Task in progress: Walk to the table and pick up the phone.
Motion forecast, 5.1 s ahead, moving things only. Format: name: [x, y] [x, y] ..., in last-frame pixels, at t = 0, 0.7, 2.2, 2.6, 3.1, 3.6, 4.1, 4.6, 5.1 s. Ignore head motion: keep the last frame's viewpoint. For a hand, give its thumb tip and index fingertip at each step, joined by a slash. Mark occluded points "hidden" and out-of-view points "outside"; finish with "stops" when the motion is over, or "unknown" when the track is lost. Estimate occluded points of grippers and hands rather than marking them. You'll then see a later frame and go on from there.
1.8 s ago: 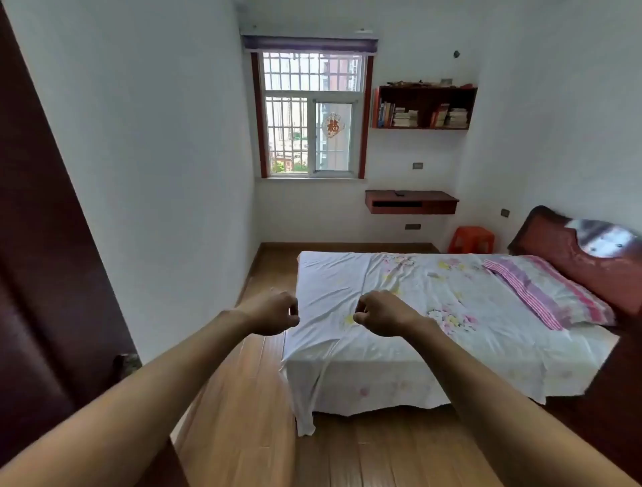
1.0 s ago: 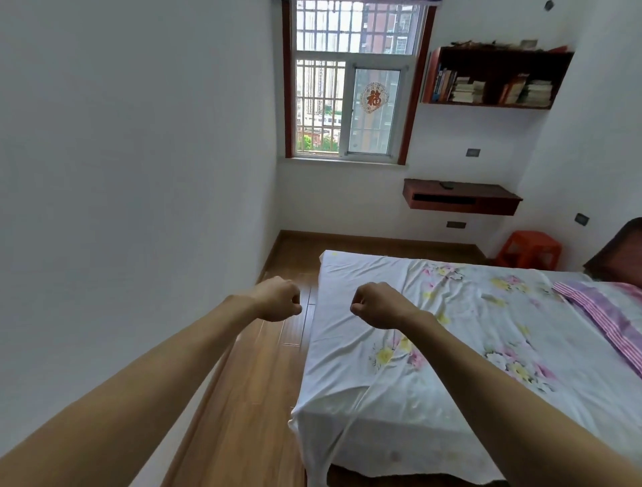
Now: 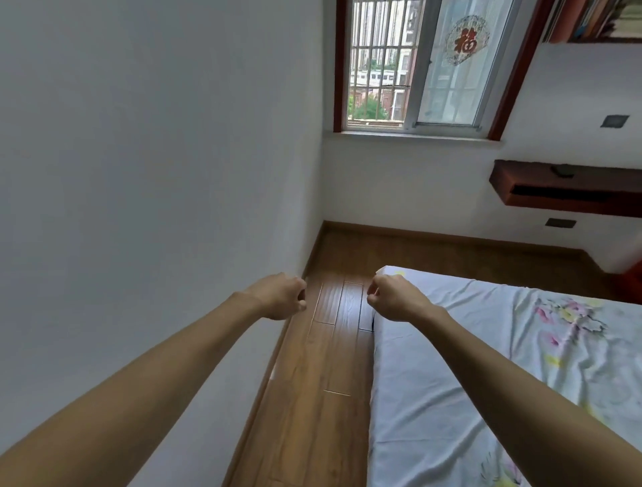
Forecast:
left hand: [306, 300]/[300, 302] [333, 198]/[328, 202] [426, 129]/[423, 133] [468, 131]/[465, 136] [528, 131]/[529, 136] [584, 139]/[582, 143] [577, 139]/[570, 143] [555, 147]/[551, 152] [554, 158]/[552, 161]
right hand: [373, 296]/[376, 305] [371, 205]/[371, 210] [442, 137]/[443, 142] [485, 137]/[482, 142] [547, 140]/[542, 142] [603, 147]/[600, 148] [598, 145]/[597, 151] [571, 159]/[576, 160] [554, 170]/[566, 165]

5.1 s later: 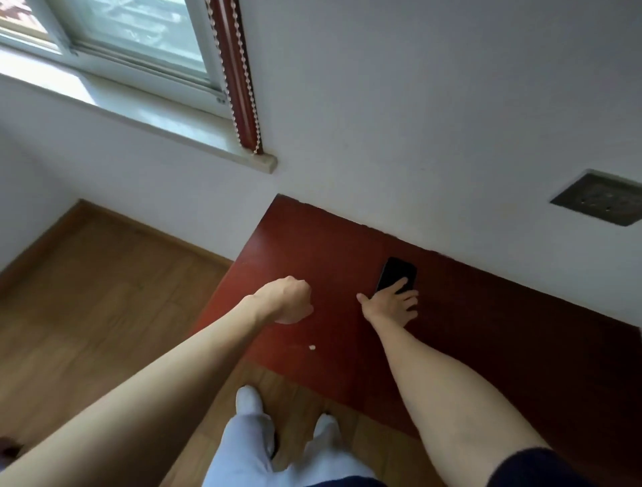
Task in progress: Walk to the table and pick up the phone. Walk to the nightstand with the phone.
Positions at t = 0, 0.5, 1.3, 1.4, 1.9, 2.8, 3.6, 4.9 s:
black smartphone in blue case: [396, 279] [373, 277] [23, 276] outside outside outside outside hidden
left hand: [301, 302]/[292, 310] [282, 301]/[274, 312] outside outside outside outside unknown
right hand: [357, 293]/[408, 279] [356, 280]/[384, 276] outside/[9, 277] outside outside outside unknown

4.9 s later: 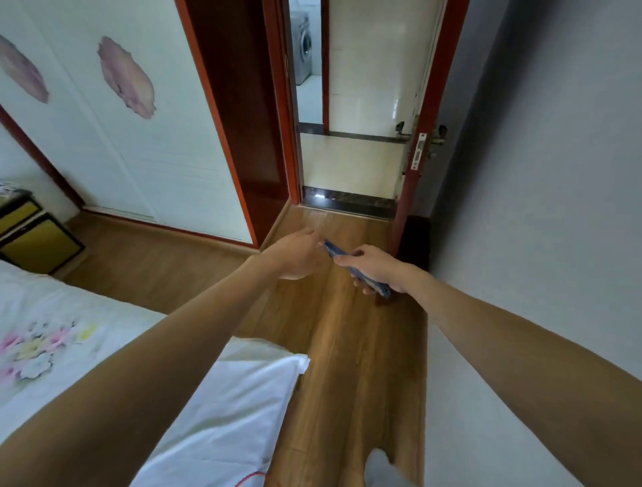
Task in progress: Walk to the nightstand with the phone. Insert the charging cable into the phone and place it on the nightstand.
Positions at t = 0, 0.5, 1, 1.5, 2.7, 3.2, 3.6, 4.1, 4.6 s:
black smartphone in blue case: [357, 271] [289, 190] [215, 155] [132, 143] outside outside outside outside outside
left hand: [321, 254]/[326, 248] [257, 181]/[258, 173] [186, 150]/[187, 146] [105, 145]/[102, 142] outside outside outside outside outside
right hand: [333, 258]/[343, 263] [271, 183]/[278, 193] [200, 152]/[207, 160] [116, 139]/[123, 149] outside outside outside outside outside

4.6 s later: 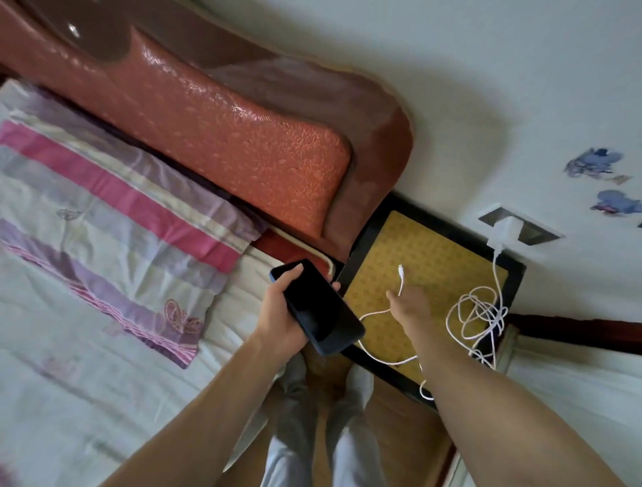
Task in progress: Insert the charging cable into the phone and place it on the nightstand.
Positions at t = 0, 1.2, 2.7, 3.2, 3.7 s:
black smartphone in blue case: [318, 306] [434, 299] [463, 355] [409, 363] [402, 304]
white charging cable: [475, 321] outside outside [550, 379] [479, 331]
left hand: [309, 269]/[323, 275] [427, 217]/[453, 213] [507, 286]/[484, 292] [462, 327]/[409, 320] [341, 313]/[342, 302]
right hand: [390, 289]/[403, 296] [572, 479]/outside [501, 464]/[455, 484] [402, 419]/[401, 381] [381, 326]/[421, 327]

